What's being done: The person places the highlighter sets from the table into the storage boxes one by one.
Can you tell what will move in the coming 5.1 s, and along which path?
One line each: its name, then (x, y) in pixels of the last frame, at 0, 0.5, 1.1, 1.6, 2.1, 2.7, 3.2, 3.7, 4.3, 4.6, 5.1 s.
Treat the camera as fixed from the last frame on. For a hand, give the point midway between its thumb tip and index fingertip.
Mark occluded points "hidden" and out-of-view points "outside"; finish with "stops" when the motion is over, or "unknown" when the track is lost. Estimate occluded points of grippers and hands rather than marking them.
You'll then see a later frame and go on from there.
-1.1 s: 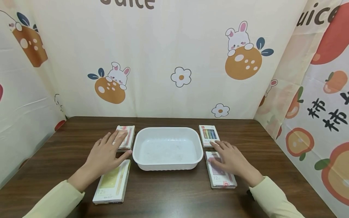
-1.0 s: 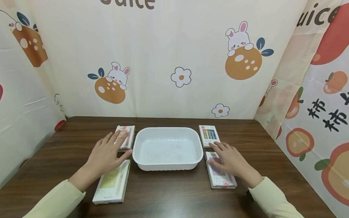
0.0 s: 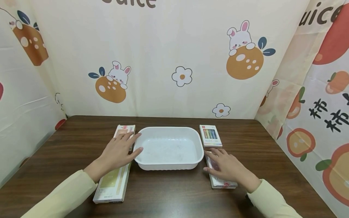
purple highlighter box: (221, 170) (221, 170) (221, 170) (221, 170) (223, 165) (224, 156) (222, 149) (214, 143) (202, 140) (195, 140) (187, 140)
right hand: (205, 161) (205, 164) (206, 162) (206, 162) (208, 159) (209, 150) (208, 142) (200, 137) (187, 136) (181, 135) (172, 136)

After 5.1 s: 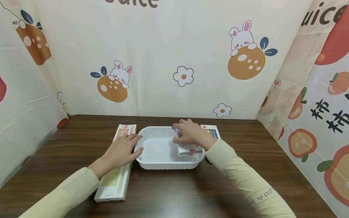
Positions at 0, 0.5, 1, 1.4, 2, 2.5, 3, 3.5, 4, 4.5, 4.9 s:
purple highlighter box: (188, 140) (186, 145) (186, 148) stops
right hand: (173, 135) (171, 139) (171, 144) (171, 146) (171, 146) (170, 146) (172, 143) (174, 139) (181, 134) (189, 131) (197, 128)

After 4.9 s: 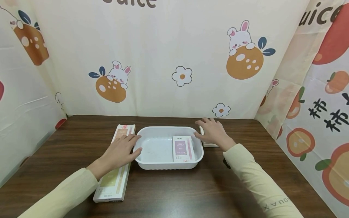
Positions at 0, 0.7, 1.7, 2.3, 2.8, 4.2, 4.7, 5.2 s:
multicolor highlighter box: (210, 136) (210, 136) (210, 136) (210, 136) (210, 136) (211, 129) (204, 131) (195, 135)
right hand: (196, 128) (204, 129) (204, 132) (204, 133) (204, 133) (205, 126) (198, 128) (189, 134)

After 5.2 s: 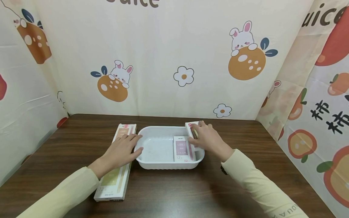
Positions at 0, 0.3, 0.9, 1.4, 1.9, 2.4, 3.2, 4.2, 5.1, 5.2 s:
multicolor highlighter box: (196, 136) (192, 138) (186, 141) (184, 144) (185, 146) stops
right hand: (190, 134) (186, 137) (179, 140) (177, 143) (178, 146) (178, 146) (177, 147) (186, 136) (196, 138) (196, 138)

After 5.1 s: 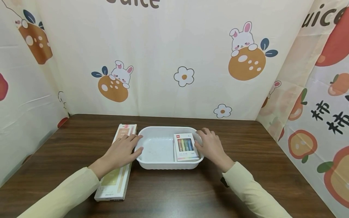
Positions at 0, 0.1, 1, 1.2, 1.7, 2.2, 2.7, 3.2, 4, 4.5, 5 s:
left hand: (142, 143) (142, 143) (139, 142) (134, 142) (126, 149) (127, 160) (129, 165) (129, 165) (128, 165) (127, 164) (125, 159)

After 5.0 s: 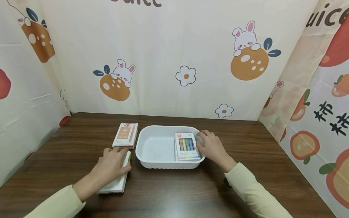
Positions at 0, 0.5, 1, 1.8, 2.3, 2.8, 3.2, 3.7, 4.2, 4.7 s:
yellow highlighter box: (113, 171) (112, 163) (116, 154) (132, 146) (142, 141) (151, 137) (154, 140) (155, 145) (155, 147) (155, 148)
left hand: (127, 158) (126, 153) (130, 145) (144, 140) (154, 133) (162, 129) (165, 132) (166, 137) (167, 141) (166, 144)

